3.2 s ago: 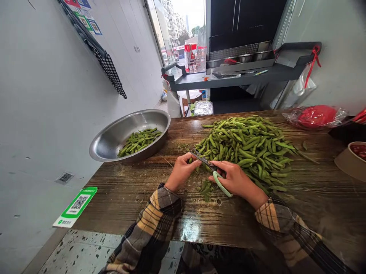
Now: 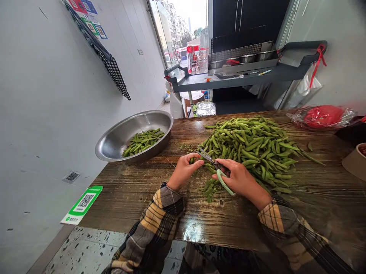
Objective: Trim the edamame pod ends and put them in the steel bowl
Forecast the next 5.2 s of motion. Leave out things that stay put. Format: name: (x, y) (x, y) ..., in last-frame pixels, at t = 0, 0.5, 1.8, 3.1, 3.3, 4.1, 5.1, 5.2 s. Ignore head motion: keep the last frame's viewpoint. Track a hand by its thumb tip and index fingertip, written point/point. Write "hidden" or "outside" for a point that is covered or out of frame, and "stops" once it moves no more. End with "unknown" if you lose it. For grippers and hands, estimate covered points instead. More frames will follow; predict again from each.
left hand: (205, 161)/(204, 160) (203, 165)/(203, 164) (198, 155)/(195, 157) (198, 156)/(194, 159) (202, 158)/(197, 161) (204, 161)/(204, 161) (201, 156)/(196, 157) (202, 157)/(198, 158)

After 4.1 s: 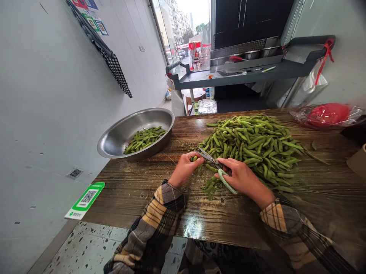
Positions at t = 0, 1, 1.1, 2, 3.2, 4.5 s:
scissors with mint-green handle: (218, 165) (218, 164) (218, 164) (224, 159) (220, 163) (217, 165)
left hand: (205, 159)/(205, 160) (202, 154)/(197, 155) (203, 155)/(199, 156) (202, 156)/(200, 157) (201, 155)/(197, 156) (200, 154)/(197, 154)
right hand: (216, 175)/(215, 162) (214, 175)/(215, 160) (214, 174)/(216, 159) (220, 165)/(220, 154) (216, 174)/(216, 158) (214, 176)/(214, 160)

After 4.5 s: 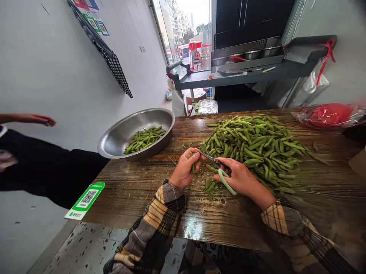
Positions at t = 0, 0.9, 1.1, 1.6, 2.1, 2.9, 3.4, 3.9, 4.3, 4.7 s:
scissors with mint-green handle: (218, 165) (224, 159) (224, 159) (224, 157) (221, 162) (218, 166) (220, 168) (222, 163) stops
handful of edamame pods: (193, 163) (195, 164) (203, 164) (197, 159) (196, 159) (198, 160) (196, 161) (188, 162) (191, 163) (193, 164)
left hand: (201, 154)/(198, 154) (202, 155)/(200, 156) (211, 165)/(213, 164) (207, 161)/(205, 162) (203, 155)/(205, 152) (210, 161)/(207, 162) (208, 161)/(209, 162) (196, 151)/(196, 150) (199, 153)/(200, 152) (200, 153)/(200, 154)
right hand: (215, 176)/(215, 160) (220, 167)/(220, 155) (221, 165)/(221, 153) (220, 165)/(220, 153) (218, 171)/(218, 156) (215, 176)/(214, 160) (217, 176)/(214, 165) (217, 173)/(218, 158) stops

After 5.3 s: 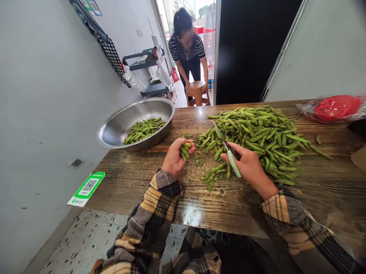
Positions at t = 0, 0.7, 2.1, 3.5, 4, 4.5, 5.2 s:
scissors with mint-green handle: (228, 149) (224, 151) (217, 158) (217, 159) (219, 154) (236, 143) (240, 140)
handful of edamame pods: (185, 151) (193, 153) (192, 149) (195, 157) (194, 156) hidden hidden
left hand: (187, 141)/(186, 142) (198, 158)/(196, 157) (206, 150)/(204, 150) (205, 149)/(201, 149) (202, 147)/(201, 145) unknown
right hand: (222, 155)/(223, 145) (220, 158)/(220, 148) (214, 169)/(213, 155) (213, 169)/(212, 155) (216, 162)/(216, 152) (229, 147)/(230, 138) (234, 145)/(232, 136)

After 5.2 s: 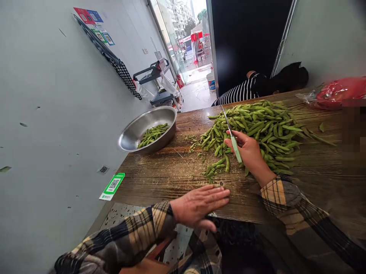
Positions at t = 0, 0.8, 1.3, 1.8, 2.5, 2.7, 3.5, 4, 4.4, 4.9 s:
scissors with mint-green handle: (232, 136) (235, 134) (234, 137) (233, 136) (232, 135) (226, 139) (216, 151) (215, 153) stops
green edamame pod: hidden hidden hidden hidden (208, 135) (203, 144) (196, 144) (194, 146) (195, 146) (197, 149)
left hand: (219, 240)/(233, 206) (187, 177)/(188, 161) (212, 116)/(216, 111) (221, 121)/(227, 120) (213, 137)/(213, 138) (208, 147)/(210, 145) (198, 145)/(200, 146) (197, 143)/(201, 143) (198, 145)/(203, 146) (200, 150)/(201, 157)
right hand: (225, 141)/(226, 133) (228, 138)/(227, 130) (226, 139)/(228, 132) (225, 140)/(228, 130) (226, 140)/(229, 130) (221, 144)/(223, 135) (214, 158)/(213, 146) (213, 161)/(211, 147) (213, 164)/(210, 147) (210, 165)/(209, 152)

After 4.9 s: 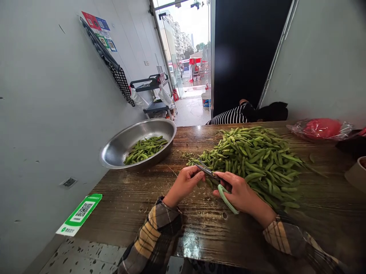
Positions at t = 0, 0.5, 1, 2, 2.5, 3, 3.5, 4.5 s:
scissors with mint-green handle: (217, 179) (218, 180) (221, 177) (223, 177) (222, 178) (220, 179) (224, 172) (221, 179)
green edamame pod: (201, 171) (200, 170) (198, 162) (204, 163) (203, 163) (200, 163) (198, 165) (193, 168)
left hand: (205, 173)/(204, 181) (206, 173)/(202, 181) (194, 164)/(193, 160) (199, 166)/(200, 162) (200, 167)/(201, 162) (193, 162)/(195, 161) (206, 175)/(207, 167) (205, 169)/(200, 169)
right hand: (215, 191)/(212, 175) (216, 191)/(212, 177) (216, 186)/(217, 170) (216, 186)/(216, 171) (216, 188)/(215, 172) (215, 185)/(215, 174) (219, 179)/(219, 169) (218, 188)/(216, 172)

